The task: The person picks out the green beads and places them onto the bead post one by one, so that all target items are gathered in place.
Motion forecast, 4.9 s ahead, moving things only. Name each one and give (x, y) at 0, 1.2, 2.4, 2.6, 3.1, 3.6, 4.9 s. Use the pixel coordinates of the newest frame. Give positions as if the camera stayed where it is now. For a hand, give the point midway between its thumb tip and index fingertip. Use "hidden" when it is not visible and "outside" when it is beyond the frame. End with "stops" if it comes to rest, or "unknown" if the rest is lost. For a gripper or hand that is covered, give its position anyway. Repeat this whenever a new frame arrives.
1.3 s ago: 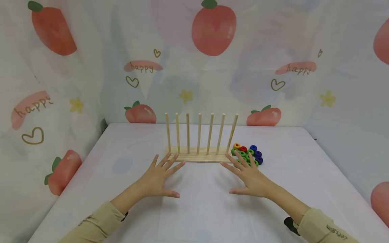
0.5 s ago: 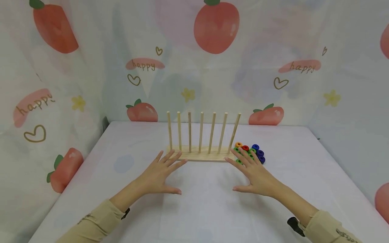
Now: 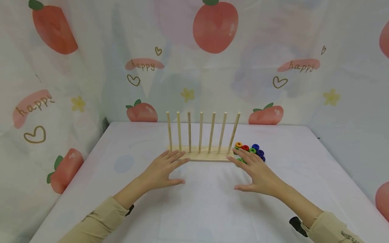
left hand: (194, 170) (186, 156) (169, 150) (170, 151) (175, 151) stops
right hand: (236, 172) (244, 162) (263, 164) stops

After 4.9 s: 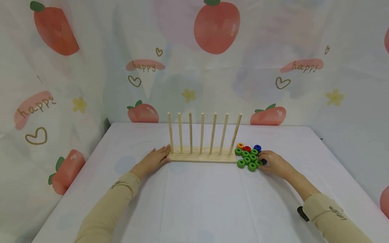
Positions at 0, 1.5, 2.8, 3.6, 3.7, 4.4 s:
green wooden bead: (259, 163) (253, 157) (218, 144) (204, 124) (201, 123) (188, 114)
right hand: (265, 165) (259, 158) (226, 146) (212, 127) (210, 125) (196, 116)

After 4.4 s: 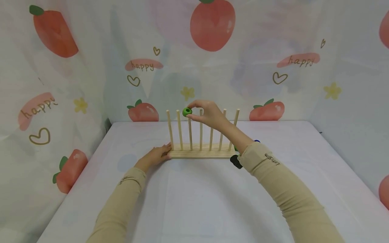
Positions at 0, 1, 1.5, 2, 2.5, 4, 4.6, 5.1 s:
green wooden bead: (187, 112) (178, 108) (178, 112) (181, 149) stops
right hand: (194, 113) (185, 109) (184, 109) (184, 110) (184, 110) (199, 116) (215, 120) (232, 131)

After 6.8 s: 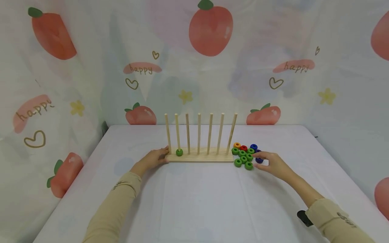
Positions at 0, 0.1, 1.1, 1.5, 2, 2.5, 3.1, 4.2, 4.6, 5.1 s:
green wooden bead: (249, 165) (249, 165) (248, 166) (249, 165) (250, 166) (247, 166) (238, 163) (215, 156) (205, 151) (197, 147)
right hand: (259, 161) (259, 162) (254, 166) (255, 167) (256, 167) (253, 166) (244, 163) (221, 155) (211, 150) (204, 147)

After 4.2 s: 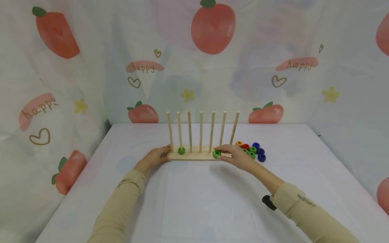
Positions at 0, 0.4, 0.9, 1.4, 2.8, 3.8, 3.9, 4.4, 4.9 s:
green wooden bead: (216, 155) (207, 150) (199, 145) (190, 138) (176, 108) (178, 111) (178, 112) (181, 147) (181, 147)
right hand: (223, 153) (213, 149) (206, 145) (197, 138) (182, 109) stops

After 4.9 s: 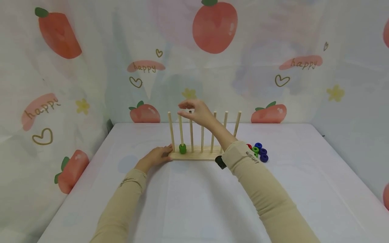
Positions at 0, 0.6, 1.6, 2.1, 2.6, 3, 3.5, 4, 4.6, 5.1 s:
right hand: (185, 110) (189, 116) (215, 129) (229, 134) (245, 142) (254, 146) (259, 150) (262, 153) (261, 154) (260, 156)

